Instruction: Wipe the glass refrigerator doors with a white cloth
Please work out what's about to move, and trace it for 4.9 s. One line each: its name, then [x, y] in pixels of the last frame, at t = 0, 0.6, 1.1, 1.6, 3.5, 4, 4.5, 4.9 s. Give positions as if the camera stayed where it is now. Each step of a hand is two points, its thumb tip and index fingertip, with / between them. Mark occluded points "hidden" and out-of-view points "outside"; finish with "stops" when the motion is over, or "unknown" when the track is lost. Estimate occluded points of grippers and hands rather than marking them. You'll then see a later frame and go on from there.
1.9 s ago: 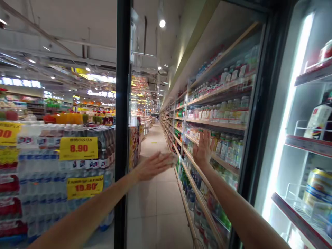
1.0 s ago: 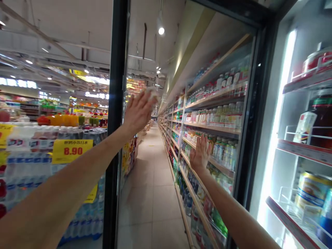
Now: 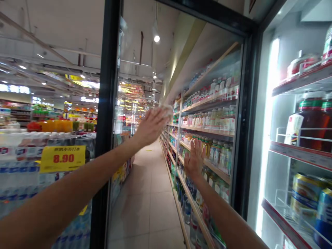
white cloth: [167, 113] [168, 138] [161, 123] hidden [209, 145] [226, 146] [186, 155] [175, 159]
black-framed glass refrigerator door: [174, 149] [174, 149] [174, 149] [174, 149] [176, 149] [168, 152] [173, 153] [175, 150]
left hand: [161, 127]/[169, 120] [157, 142]/[169, 136] [157, 139]/[156, 116] [148, 132]/[146, 114] unknown

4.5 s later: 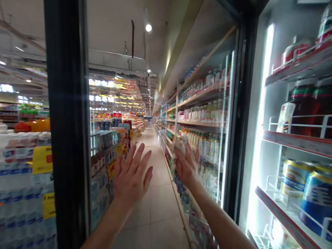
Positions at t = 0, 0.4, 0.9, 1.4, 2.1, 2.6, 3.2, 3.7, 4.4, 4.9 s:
white cloth: [181, 147] [170, 151] [181, 151] [182, 160] [199, 162] [200, 164] [221, 156] [215, 141] [205, 134] [206, 125]
black-framed glass refrigerator door: [166, 144] [169, 142] [171, 140] [170, 141] [171, 142] [174, 141] [176, 143] [175, 143] stops
right hand: [182, 159]/[177, 148] [172, 162]/[167, 154] [180, 161]/[177, 154] [179, 172]/[176, 164] [193, 168]/[194, 159] [192, 172]/[192, 163] [214, 159]/[219, 150] [208, 147]/[211, 137] [199, 142]/[202, 130] [200, 133]/[204, 122]

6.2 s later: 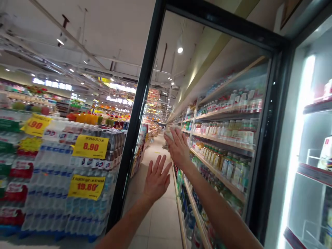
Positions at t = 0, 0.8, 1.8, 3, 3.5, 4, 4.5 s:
white cloth: [173, 133] [228, 129] [195, 155] [227, 175] [217, 167] [199, 172] [184, 178]
left hand: [169, 176]/[171, 164] [159, 155]/[158, 141] stops
right hand: [169, 144]/[163, 135] [222, 134]/[227, 124] [194, 165]/[191, 154] [220, 179]/[226, 169] [210, 173]/[216, 164] [195, 180]/[201, 169] [182, 188]/[179, 178]

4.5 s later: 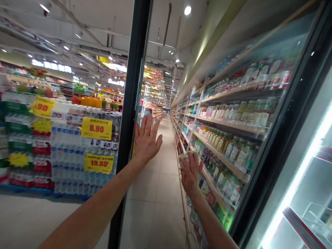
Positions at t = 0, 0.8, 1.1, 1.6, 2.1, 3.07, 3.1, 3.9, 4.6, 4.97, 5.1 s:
white cloth: [187, 158] [218, 144] [224, 143] [231, 156] [228, 165] [239, 176] [239, 175] [206, 180] [232, 166] [228, 151] [240, 147]
black-framed glass refrigerator door: [207, 135] [208, 137] [207, 136] [207, 136] [197, 133] [193, 135] [193, 134] [195, 133] [198, 135] [200, 134] [203, 134]
left hand: [161, 135]/[160, 121] [176, 155]/[180, 141] [174, 154]/[178, 141] [173, 152]/[178, 140] [178, 171]/[184, 160] [178, 174]/[185, 163] stops
right hand: [185, 167]/[182, 158] [208, 152]/[216, 141] [213, 152]/[220, 140] [219, 162]/[228, 153] [218, 172]/[227, 162] [223, 179]/[230, 170] [227, 179]/[236, 171] [201, 188]/[199, 179] [223, 172]/[230, 163] [220, 160]/[223, 150] [228, 155]/[236, 145]

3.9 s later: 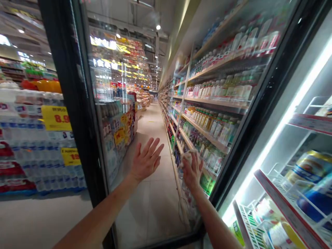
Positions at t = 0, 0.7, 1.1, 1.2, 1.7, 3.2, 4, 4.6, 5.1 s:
white cloth: [190, 158] [214, 142] [211, 127] [222, 122] [230, 125] [261, 60] [129, 1] outside [133, 94]
black-framed glass refrigerator door: [176, 112] [180, 113] [181, 112] [184, 112] [191, 115] [188, 101] [181, 98] [181, 96] [178, 105]
left hand: [159, 156]/[164, 145] [159, 157]/[164, 145] [159, 157]/[163, 145] [158, 157]/[163, 145] [158, 158]/[164, 147] [157, 103]/[153, 79] [155, 103]/[152, 76] [71, 15]/outside [85, 77]/[73, 28]
right hand: [185, 166]/[183, 158] [205, 149]/[212, 139] [202, 138]/[205, 127] [210, 131]/[219, 120] [219, 131]/[228, 120] [247, 67]/[258, 48] [150, 31]/outside outside [145, 108]/[124, 97]

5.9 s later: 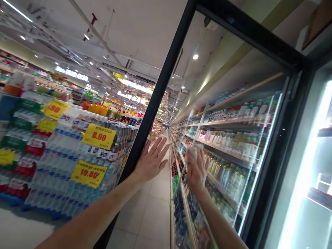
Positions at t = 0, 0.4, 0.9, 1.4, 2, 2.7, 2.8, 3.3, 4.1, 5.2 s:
white cloth: [195, 153] [202, 157] [205, 171] [204, 176] [195, 180] [209, 179] [229, 181] [239, 184] [229, 173] [246, 173]
black-framed glass refrigerator door: [207, 160] [206, 161] [205, 164] [206, 165] [207, 164] [206, 164] [207, 164] [206, 164] [200, 160] [199, 159]
left hand: [167, 160]/[169, 145] [166, 166]/[169, 151] [166, 171]/[170, 157] [167, 172]/[171, 158] [167, 171]/[170, 158] [167, 173]/[171, 159] [167, 173]/[171, 158] [167, 172]/[170, 158] [169, 171]/[174, 157] [167, 167]/[173, 156]
right hand: [190, 166]/[186, 156] [195, 169]/[194, 157] [199, 180]/[200, 168] [198, 186]/[199, 174] [192, 190]/[189, 179] [203, 189]/[202, 179] [219, 186]/[226, 177] [229, 187]/[235, 178] [222, 182]/[223, 172] [233, 177]/[236, 167]

